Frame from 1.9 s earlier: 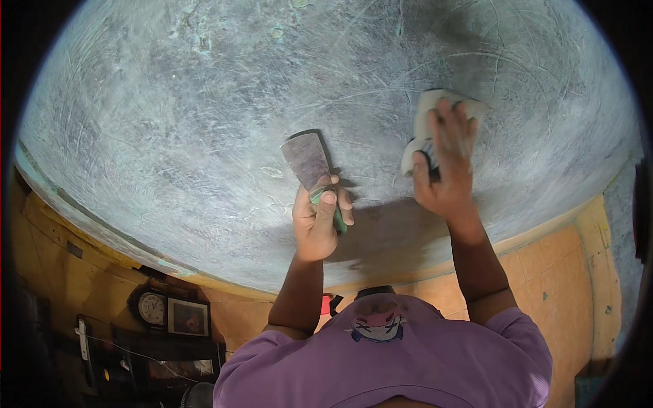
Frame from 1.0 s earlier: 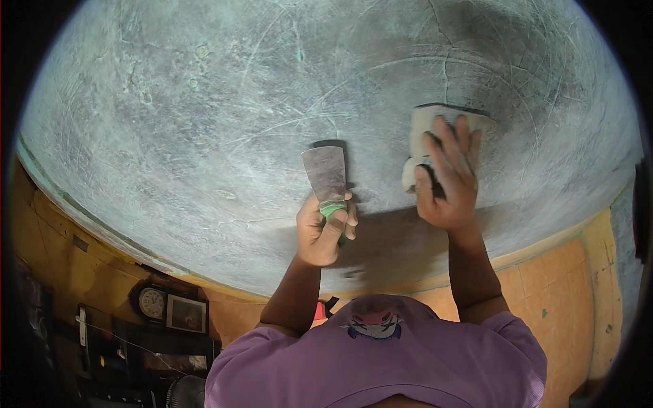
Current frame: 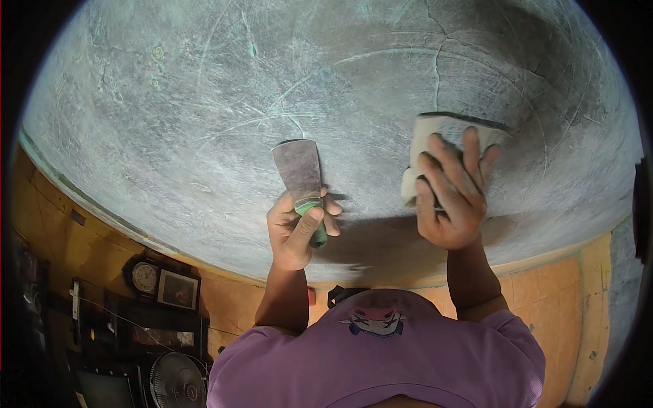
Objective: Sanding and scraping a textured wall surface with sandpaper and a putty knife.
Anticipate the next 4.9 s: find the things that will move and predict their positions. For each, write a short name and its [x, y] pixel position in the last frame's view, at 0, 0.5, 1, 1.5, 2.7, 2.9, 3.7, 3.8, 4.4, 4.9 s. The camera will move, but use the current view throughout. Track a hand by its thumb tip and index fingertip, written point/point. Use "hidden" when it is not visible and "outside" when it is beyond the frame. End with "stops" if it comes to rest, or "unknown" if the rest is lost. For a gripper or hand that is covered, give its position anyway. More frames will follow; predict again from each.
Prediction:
putty knife with green handle: [303, 184] [305, 183] [303, 183] [304, 184] [326, 188] [325, 187] [349, 187] stops
folded sandpaper sheet: [447, 151] [449, 152] [448, 156] hidden [422, 171] [464, 163] [468, 174] [492, 170] [463, 169] [442, 161]
left hand: [316, 210]/[322, 192] [317, 209]/[323, 192] [316, 209]/[322, 191] [317, 210]/[324, 191] [329, 219]/[343, 201] [329, 217]/[341, 198] [359, 214]/[365, 195] [361, 214]/[367, 194] stops
right hand: [430, 181]/[424, 158] [439, 178]/[437, 151] [428, 183]/[429, 155] unknown

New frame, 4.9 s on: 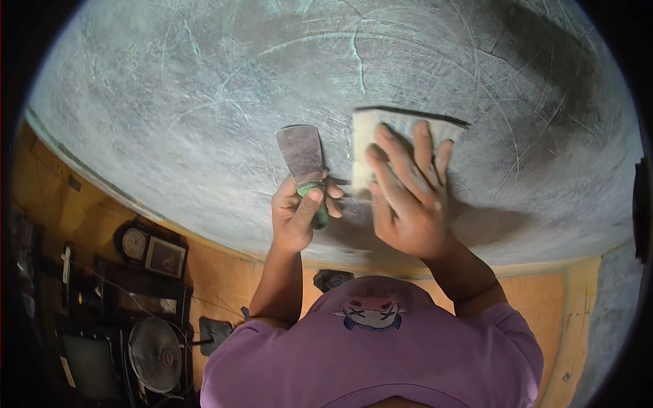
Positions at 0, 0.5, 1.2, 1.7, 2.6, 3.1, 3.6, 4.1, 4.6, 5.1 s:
putty knife with green handle: [306, 168] [268, 204] [266, 199] [246, 197] [257, 190] [340, 191] [387, 193] [422, 186] [457, 190] [473, 189]
folded sandpaper sheet: [398, 148] [337, 155] [308, 180] [288, 185] [314, 182] [403, 184] [471, 181] [520, 179] [543, 178] [537, 175]
left hand: [314, 190]/[322, 173] [287, 216]/[290, 201] [280, 212]/[280, 197] [259, 209]/[263, 195] [270, 207]/[273, 190] [349, 217]/[354, 198] [394, 217]/[399, 200] [425, 211]/[429, 198] [456, 221]/[462, 207] [477, 217]/[480, 198]
right hand: [379, 186]/[369, 154] [340, 211]/[311, 183] [321, 222]/[288, 195] [297, 225]/[272, 194] [313, 220]/[297, 186] [397, 212]/[398, 170] [462, 203]/[479, 162] [504, 199]/[532, 163] [526, 199]/[557, 165] [522, 203]/[544, 164]

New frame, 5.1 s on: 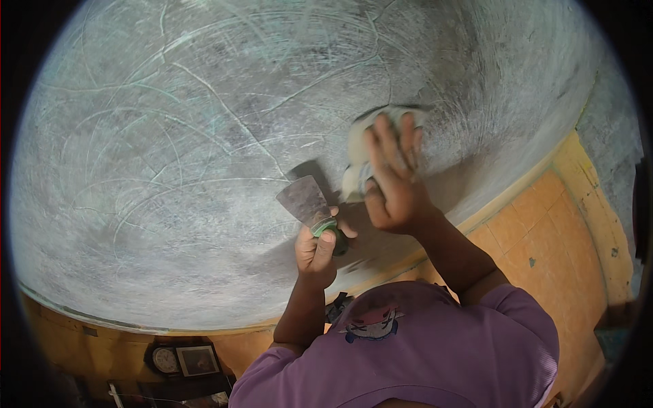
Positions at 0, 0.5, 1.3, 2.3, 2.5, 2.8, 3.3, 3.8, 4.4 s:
putty knife with green handle: [313, 211] [327, 197] [361, 176] [364, 174] [362, 174] [365, 175] [362, 175] stops
folded sandpaper sheet: [377, 148] [395, 141] [436, 119] [468, 128] [478, 103] [472, 121] [475, 108] [463, 109] [459, 135]
left hand: [328, 234]/[334, 210] [338, 223]/[349, 204] [382, 201]/[383, 184] [392, 193]/[391, 179] [392, 194]/[389, 179] [390, 193]/[388, 179] [391, 195]/[390, 179] [386, 196]/[384, 180] [385, 195]/[383, 179]
right hand: [383, 183]/[374, 133] [402, 174]/[388, 129] [434, 153]/[432, 107] [455, 155]/[460, 116] [462, 134]/[471, 93] [459, 147]/[464, 110] [462, 138]/[468, 98] [456, 140]/[457, 102] [445, 162]/[446, 128]

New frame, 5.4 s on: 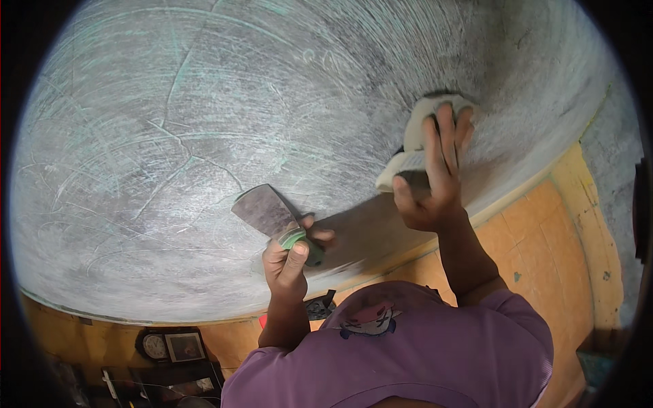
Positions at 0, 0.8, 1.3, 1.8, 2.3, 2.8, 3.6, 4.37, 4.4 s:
putty knife with green handle: [276, 221] [309, 212] [309, 204] [321, 198] [369, 178] [391, 168] [415, 152] [434, 135] [435, 134]
folded sandpaper sheet: [422, 143] [411, 160] [407, 150] [423, 128] [445, 137] [475, 137] [484, 131] [504, 117] [504, 121]
left hand: [301, 245]/[310, 221] [321, 243]/[328, 219] [320, 238]/[330, 217] [335, 230]/[345, 208] [385, 208]/[393, 189] [408, 196]/[415, 178] [430, 182]/[433, 169] [454, 163]/[454, 152] [455, 164]/[455, 152]
right hand: [399, 181]/[412, 128] [386, 188]/[413, 135] [385, 182]/[420, 123] [402, 166]/[441, 105] [428, 163]/[461, 107] [453, 160]/[479, 112] [463, 153]/[489, 106] [488, 132]/[510, 90] [489, 137]/[511, 96]

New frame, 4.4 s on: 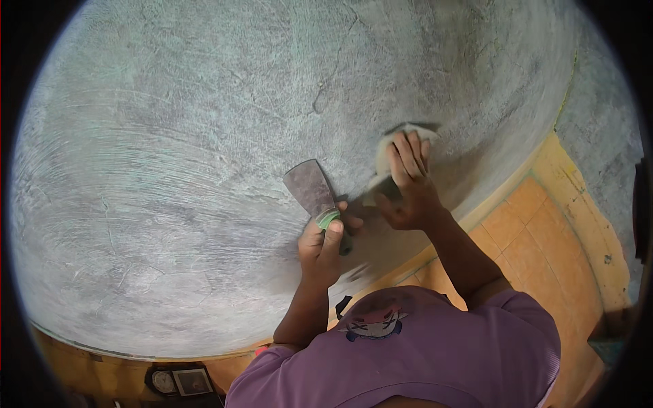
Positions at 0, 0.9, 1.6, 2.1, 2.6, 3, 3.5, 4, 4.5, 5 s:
putty knife with green handle: [316, 198] [333, 189] [332, 189] [337, 185] [341, 184] [341, 184] [339, 185] [333, 188] [333, 188] [344, 189]
folded sandpaper sheet: [397, 163] [428, 149] [428, 130] [430, 144] [439, 139] [433, 146] [443, 127] [435, 116] [431, 125] [430, 144]
left hand: [336, 224]/[344, 208] [355, 212]/[360, 197] [356, 209]/[358, 194] [361, 207]/[362, 191] [364, 207]/[365, 191] [364, 208]/[366, 191] [365, 207]/[365, 190] [361, 210]/[361, 191] [361, 210]/[361, 190] [368, 210]/[368, 191]
right hand: [384, 183]/[401, 132] [408, 177]/[421, 130] [414, 161]/[430, 112] [411, 175]/[423, 126] [419, 169]/[432, 122] [414, 174]/[425, 128] [418, 162]/[435, 113] [416, 154]/[430, 103] [412, 160]/[426, 110] [411, 172]/[424, 124]

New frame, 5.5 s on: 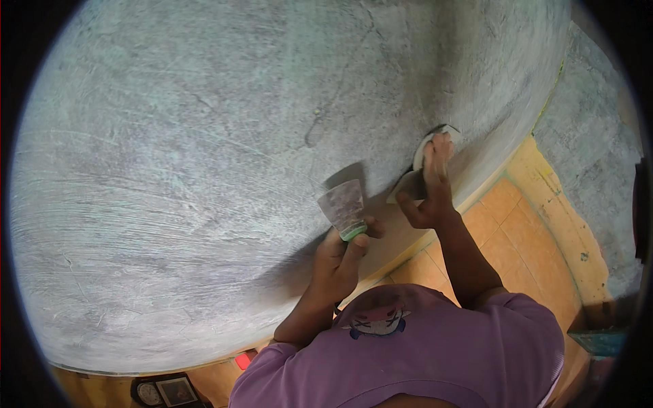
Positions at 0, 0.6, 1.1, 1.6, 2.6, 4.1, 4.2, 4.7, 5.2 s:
putty knife with green handle: [347, 214] [350, 206] [390, 174] [412, 163] [432, 140] [453, 122] [455, 123] [456, 120] [450, 120]
folded sandpaper sheet: [423, 163] [444, 130] [444, 129] [466, 127] [493, 98] [493, 102] [500, 102] [506, 94] [506, 84]
left hand: [363, 236]/[368, 220] [365, 233]/[373, 217] [407, 200]/[406, 186] [430, 183]/[429, 169] [450, 162]/[447, 152] [472, 142]/[467, 134] [473, 142]/[468, 135] [475, 141]/[469, 133] [472, 140]/[463, 133]
right hand: [399, 192]/[429, 138] [418, 159]/[454, 111] [435, 150]/[447, 110] [455, 146]/[468, 108] [480, 117]/[490, 86] [482, 119]/[491, 87] [487, 118]/[498, 87] [493, 112]/[502, 83] [495, 103]/[506, 73]

